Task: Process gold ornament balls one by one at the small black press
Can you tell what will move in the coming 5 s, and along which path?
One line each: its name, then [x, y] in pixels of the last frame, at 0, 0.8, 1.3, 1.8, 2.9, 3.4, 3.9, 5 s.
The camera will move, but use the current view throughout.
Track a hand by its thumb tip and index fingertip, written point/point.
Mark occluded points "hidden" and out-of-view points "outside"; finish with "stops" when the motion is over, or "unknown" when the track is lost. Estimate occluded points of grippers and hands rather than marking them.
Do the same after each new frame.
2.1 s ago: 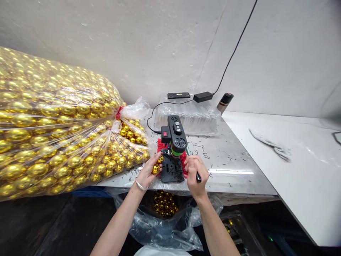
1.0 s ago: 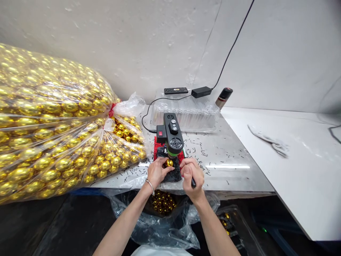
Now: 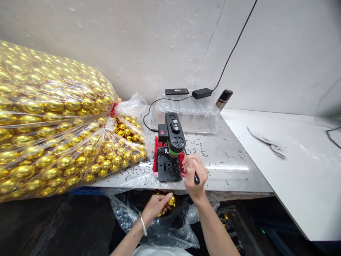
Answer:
black press lever handle: [196, 178] [194, 180] [192, 182] [185, 183] [194, 178] stops
gold ornament ball: hidden hidden hidden hidden hidden hidden [132, 134] [170, 164]
left hand: [173, 194]/[171, 206] [170, 165]/[167, 158] [172, 166]/[170, 159] [173, 166]/[170, 160] [146, 148]/[144, 141] [147, 141]/[143, 136] [143, 135]/[138, 133] [171, 167]/[170, 159]
right hand: [190, 163]/[185, 174] [188, 166]/[182, 174] [187, 170]/[181, 177] [184, 173]/[179, 178] [189, 164]/[183, 175] stops

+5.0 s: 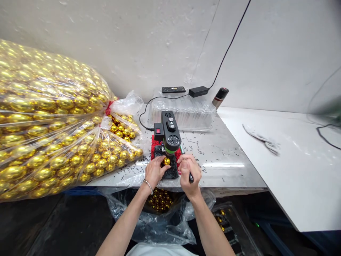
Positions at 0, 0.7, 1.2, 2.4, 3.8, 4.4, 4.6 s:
black press lever handle: [190, 177] [180, 179] [192, 173] [189, 176] [183, 179] [191, 175] [190, 176]
gold ornament ball: [167, 161] [167, 162] [163, 184] hidden hidden hidden hidden
gold ornament ball: hidden hidden hidden [165, 159] [167, 162] [168, 191] hidden
left hand: [169, 165]/[167, 157] [169, 164]/[167, 158] [165, 180]/[164, 185] [167, 162]/[164, 155] [169, 165]/[168, 158] [160, 182]/[160, 169] [139, 153]/[140, 143]
right hand: [184, 164]/[179, 173] [180, 171]/[175, 175] [185, 158]/[181, 169] [183, 163]/[178, 170] [181, 171]/[175, 175] [185, 162]/[179, 171] [185, 162]/[179, 172]

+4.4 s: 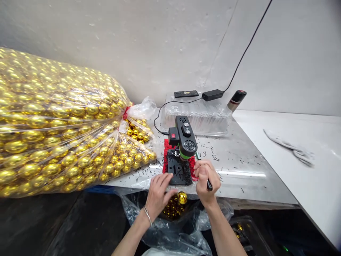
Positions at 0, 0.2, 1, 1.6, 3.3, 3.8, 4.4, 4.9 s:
large clear bag of gold balls: [64, 127] [64, 127] [54, 124] [52, 125] [40, 120] [5, 124] [85, 125] [85, 125]
left hand: [174, 187]/[173, 175] [152, 157]/[153, 147] [151, 163]/[152, 165] [92, 175]/[57, 177] [62, 162]/[49, 155] [100, 157]/[87, 158] [151, 153]/[150, 147] [151, 144]/[152, 138]

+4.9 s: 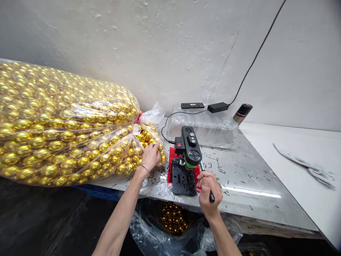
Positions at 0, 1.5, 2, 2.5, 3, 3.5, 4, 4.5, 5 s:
black press lever handle: [211, 196] [210, 196] [210, 196] [219, 186] [212, 195] [205, 198] [217, 188] [212, 193] [212, 193]
gold ornament ball: hidden [176, 164] [174, 165] [178, 173] [183, 176] [184, 176] [183, 187] hidden hidden
left hand: [157, 151]/[158, 145] [166, 172]/[168, 165] [174, 169]/[178, 162] [181, 175]/[179, 169] [186, 179]/[184, 171] [185, 179]/[184, 172] [186, 194]/[183, 180] [165, 159]/[165, 160] [173, 162]/[170, 153]
right hand: [204, 180]/[199, 190] [204, 181]/[198, 190] [203, 181]/[197, 189] [210, 168]/[205, 181] [205, 179]/[200, 187] [203, 188]/[195, 190] [208, 172]/[204, 183] [206, 176]/[201, 187] [206, 177]/[200, 187]

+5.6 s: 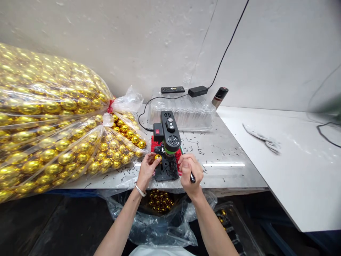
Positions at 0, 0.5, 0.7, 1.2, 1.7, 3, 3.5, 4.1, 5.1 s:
black press lever handle: [192, 177] [193, 176] [193, 177] [186, 181] [196, 169] [196, 170] [194, 176] [186, 181] [192, 175]
gold ornament ball: [158, 158] [166, 162] [167, 162] [167, 163] [163, 164] hidden hidden hidden hidden
gold ornament ball: hidden hidden hidden hidden hidden [161, 160] [166, 161] [167, 160] [153, 226]
left hand: [161, 158]/[156, 155] [168, 165]/[166, 158] [168, 166]/[166, 159] [169, 165]/[166, 159] [165, 168]/[161, 161] [164, 162]/[162, 156] [167, 166]/[166, 158] [169, 165]/[167, 159] [147, 148]/[150, 147]
right hand: [185, 162]/[181, 173] [186, 161]/[181, 171] [184, 162]/[180, 172] [183, 172]/[176, 175] [187, 155]/[184, 168] [187, 155]/[183, 167] [187, 160]/[181, 170] [184, 172]/[177, 175] [186, 161]/[180, 172]

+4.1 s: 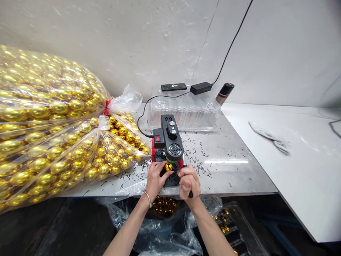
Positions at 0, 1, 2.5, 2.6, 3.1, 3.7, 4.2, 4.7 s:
black press lever handle: [190, 192] [198, 188] [197, 190] [198, 191] [190, 191] [202, 186] [197, 189] [196, 190]
gold ornament ball: [169, 166] [154, 249] hidden hidden hidden hidden hidden hidden
gold ornament ball: hidden hidden [168, 166] [168, 166] [169, 166] [163, 180] hidden hidden
left hand: [171, 169]/[169, 163] [147, 152]/[150, 150] [172, 170]/[169, 161] [172, 169]/[170, 162] [171, 169]/[171, 163] [168, 185]/[165, 174] [145, 145]/[147, 146] [142, 147]/[142, 141]
right hand: [187, 181]/[180, 184] [191, 171]/[184, 183] [189, 172]/[185, 184] [189, 173]/[185, 184] [188, 181]/[180, 184] [192, 167]/[187, 181] [189, 172]/[184, 183] [189, 174]/[184, 186]

